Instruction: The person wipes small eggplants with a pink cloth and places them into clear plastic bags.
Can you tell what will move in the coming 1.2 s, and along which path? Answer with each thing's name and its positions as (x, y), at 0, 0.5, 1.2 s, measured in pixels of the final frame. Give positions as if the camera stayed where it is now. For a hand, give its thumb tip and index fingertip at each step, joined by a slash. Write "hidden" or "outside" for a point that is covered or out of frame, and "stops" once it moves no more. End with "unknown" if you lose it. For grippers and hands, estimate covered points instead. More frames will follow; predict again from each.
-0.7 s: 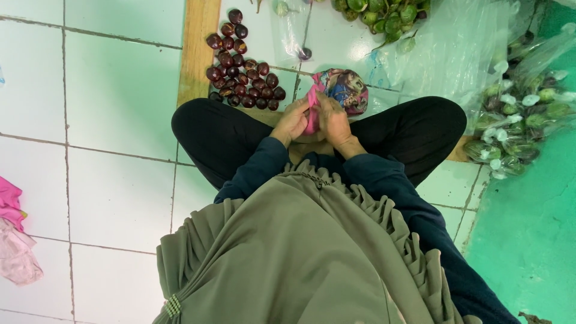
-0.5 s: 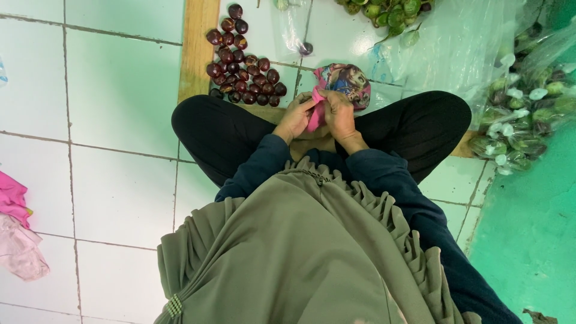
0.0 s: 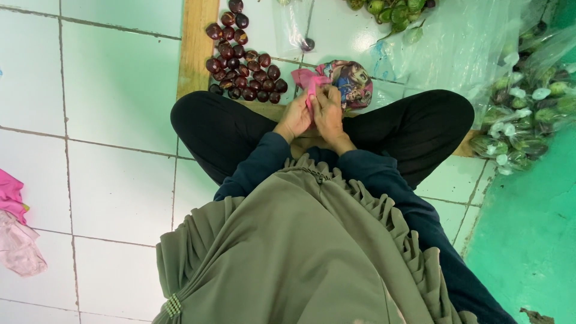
left hand: (309, 86)/(317, 87) (318, 95)/(321, 85) (316, 95)/(316, 82)
right hand: (313, 95)/(313, 87) (326, 83)/(327, 84) (323, 85)/(324, 83)

